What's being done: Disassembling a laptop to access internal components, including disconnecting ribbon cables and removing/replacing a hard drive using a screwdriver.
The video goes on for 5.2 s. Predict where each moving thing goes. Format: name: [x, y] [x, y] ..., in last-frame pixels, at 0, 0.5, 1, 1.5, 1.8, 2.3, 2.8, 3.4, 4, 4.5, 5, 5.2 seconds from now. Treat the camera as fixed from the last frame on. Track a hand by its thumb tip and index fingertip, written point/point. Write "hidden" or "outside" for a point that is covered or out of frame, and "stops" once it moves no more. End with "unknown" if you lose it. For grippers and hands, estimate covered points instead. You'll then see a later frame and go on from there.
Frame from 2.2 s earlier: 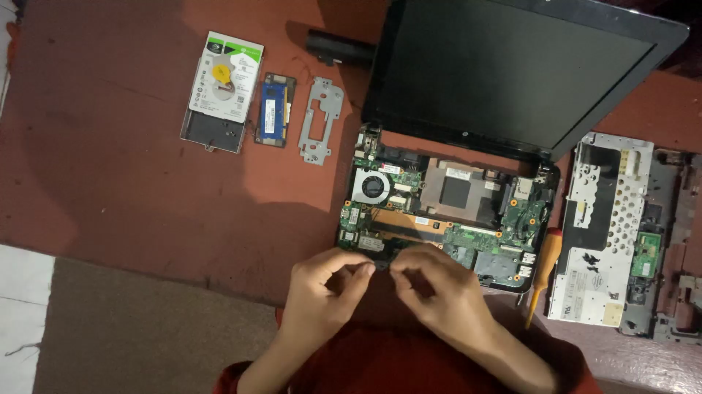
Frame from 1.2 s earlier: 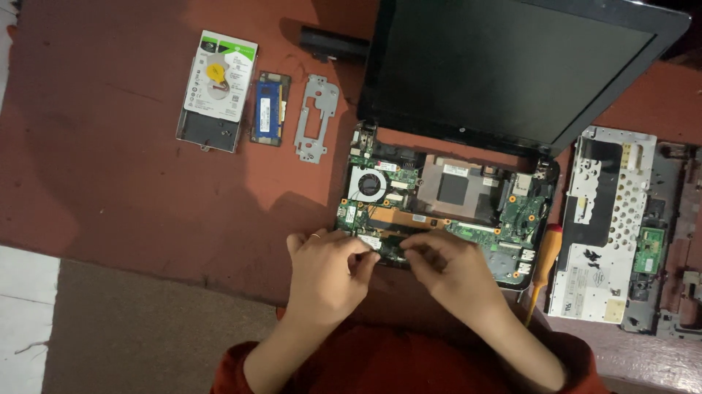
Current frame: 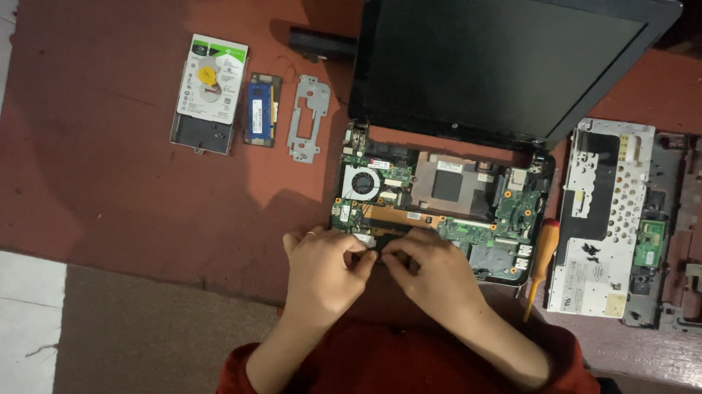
small black plastic part: [378, 254] [376, 254] [374, 255] [367, 254] [377, 265] [395, 284] [405, 288] [388, 283] [375, 257] stops
left hand: [372, 253]/[361, 262] [364, 256]/[360, 262] [363, 259]/[363, 258] [348, 262]/[355, 251] [368, 277]/[368, 265] [388, 284]/[386, 283] [392, 294]/[402, 286] [380, 283]/[384, 284] [360, 268]/[360, 255] stops
right hand: [389, 257]/[385, 251] [387, 258]/[382, 253] [385, 259]/[379, 255] [384, 257]/[381, 254] [384, 270]/[381, 264] [404, 297]/[401, 283] [414, 293]/[407, 286] [401, 282]/[396, 283] [392, 259]/[387, 255] [392, 257]/[387, 254] [389, 255]/[382, 251] [387, 255]/[381, 251]

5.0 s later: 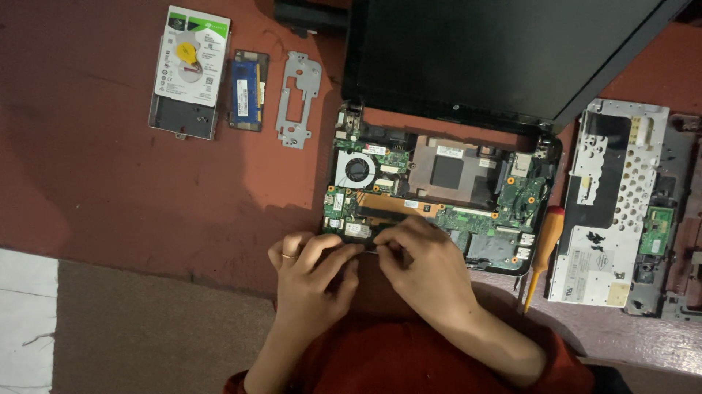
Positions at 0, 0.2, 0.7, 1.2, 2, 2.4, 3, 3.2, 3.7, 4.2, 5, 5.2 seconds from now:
small black plastic part: [370, 247] [370, 248] [372, 249] [372, 250] [382, 257] [374, 253] [370, 248] [370, 248] [369, 247] [363, 247] [369, 248] [371, 247]
left hand: [353, 260]/[357, 248] [354, 259]/[357, 248] [351, 258]/[355, 247] [356, 259]/[358, 249] [375, 255]/[371, 258] [363, 253]/[366, 251] [354, 245]/[364, 244] [354, 246]/[363, 246] [351, 256]/[363, 244] [355, 251]/[355, 247] [352, 250]/[363, 245] [353, 253]/[363, 249]
right hand: [385, 247]/[377, 243] [383, 246]/[376, 242] [392, 252]/[388, 243] [389, 250]/[386, 243] [399, 252]/[378, 254] [386, 255]/[379, 258] [380, 254]/[375, 239] [380, 250]/[377, 240] [381, 250]/[378, 242] [373, 248]/[376, 245] [385, 252]/[375, 242] [382, 248]/[372, 241]

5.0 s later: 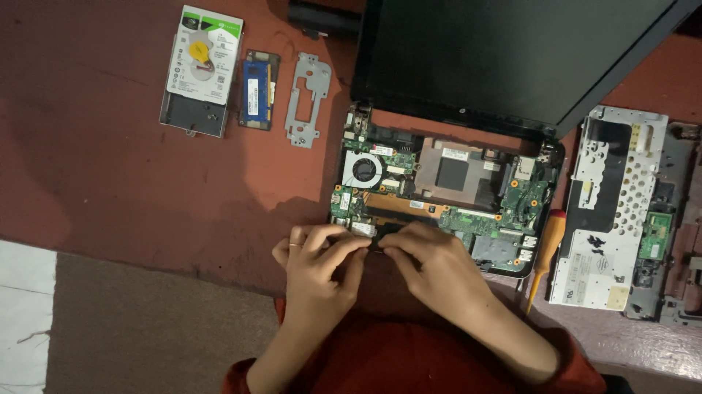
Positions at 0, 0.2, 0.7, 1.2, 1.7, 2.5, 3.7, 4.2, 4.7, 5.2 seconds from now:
yellow screwdriver with red cap: [545, 259] [545, 259] [545, 259] [545, 259] [545, 259] [546, 259] [510, 336] [556, 351] [586, 347] [597, 330]
small black plastic part: [375, 246] [377, 246] [379, 247] [376, 249] [377, 248] hidden [540, 326] [499, 301] [475, 294] hidden
left hand: [359, 248]/[370, 243] [360, 251]/[370, 247] [352, 259]/[368, 247] [354, 258]/[365, 250] [350, 257]/[365, 244] [310, 206]/[309, 207] [558, 318]/[524, 310] [501, 290]/[493, 293] [460, 279]/[470, 293] [420, 302]/[408, 242]
right hand: [390, 251]/[380, 241] [388, 247]/[378, 240] [395, 250]/[385, 245] [391, 251]/[388, 249] [393, 253]/[390, 250] [539, 254]/[565, 223] [516, 327]/[510, 316] [589, 380]/[578, 346] outside/[640, 347] [672, 360]/[701, 339]

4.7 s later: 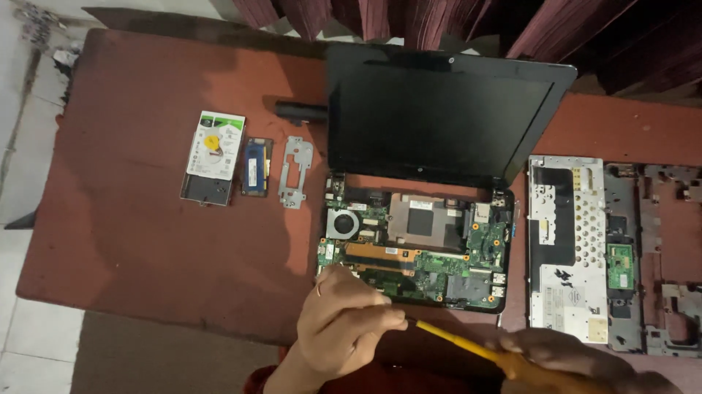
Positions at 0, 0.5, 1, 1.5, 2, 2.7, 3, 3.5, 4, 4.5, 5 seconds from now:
yellow screwdriver with red cap: [511, 362] [493, 339] [371, 306] [357, 307] [357, 309] [363, 302] [369, 302] [397, 295] [413, 307] [416, 322] [415, 331]
small black plastic part: [405, 317] hidden hidden hidden hidden [347, 292] stops
left hand: [392, 306]/[402, 317] [373, 330]/[358, 280] [312, 298]/[353, 283] [324, 297]/[352, 290] [329, 298]/[350, 285] [342, 293]/[344, 293] stops
right hand: [636, 379]/[561, 361] [564, 364]/[570, 341] [382, 321]/[400, 309] [372, 320]/[384, 311] [373, 320]/[388, 312] [380, 313]/[404, 304] [384, 312]/[411, 305] [419, 296]/[456, 290] [440, 308]/[483, 311] [460, 330]/[467, 327] [421, 333]/[425, 312]

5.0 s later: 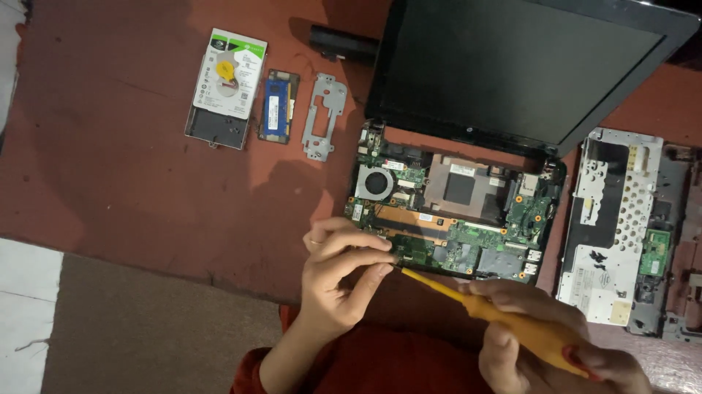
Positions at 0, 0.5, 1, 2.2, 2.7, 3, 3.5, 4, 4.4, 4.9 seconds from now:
yellow screwdriver with red cap: [494, 314] [507, 317] [516, 325] [589, 297] [602, 295] [623, 262] [622, 268] [566, 265] [561, 267] [559, 265]
small black plastic part: [396, 266] [398, 272] [399, 282] hidden hidden [390, 276] [408, 268] [410, 267] stops
left hand: [388, 262]/[393, 260] [392, 268]/[393, 267] [395, 281]/[397, 276] [326, 283]/[346, 271] [359, 286]/[357, 282] [384, 281]/[383, 279] [401, 270]/[403, 271] [404, 272]/[406, 270] [404, 277]/[407, 270] [405, 271]/[410, 266]
right hand: [490, 314]/[491, 292] [494, 311]/[494, 296] [612, 363]/[602, 368] [625, 309]/[629, 310] [627, 304]/outside [640, 255]/outside [618, 258]/[647, 215] [548, 254]/[580, 214] [544, 262]/[569, 222] [557, 262]/[575, 235]

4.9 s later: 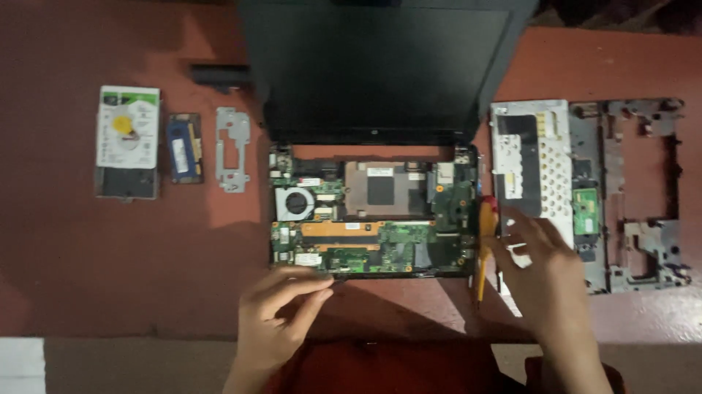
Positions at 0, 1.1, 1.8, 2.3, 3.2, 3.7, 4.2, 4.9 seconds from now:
yellow screwdriver with red cap: [486, 246] [465, 246] stops
small black plastic part: [338, 281] [326, 275] [323, 276] [326, 274] [320, 281] [319, 283] [325, 280] [324, 273]
left hand: [328, 286]/[332, 281] [312, 284]/[312, 277] [308, 279]/[311, 283] [313, 279]/[314, 276] [313, 291]/[314, 276] [305, 286]/[315, 279] [313, 287]/[320, 282] [303, 282]/[308, 271]
right hand: [488, 243]/[499, 213] [342, 277]/[339, 273] [342, 282]/[335, 273] [343, 278]/[332, 267] [327, 293]/[325, 285] [334, 294]/[324, 282] [331, 300]/[325, 268] [342, 275]/[349, 247]

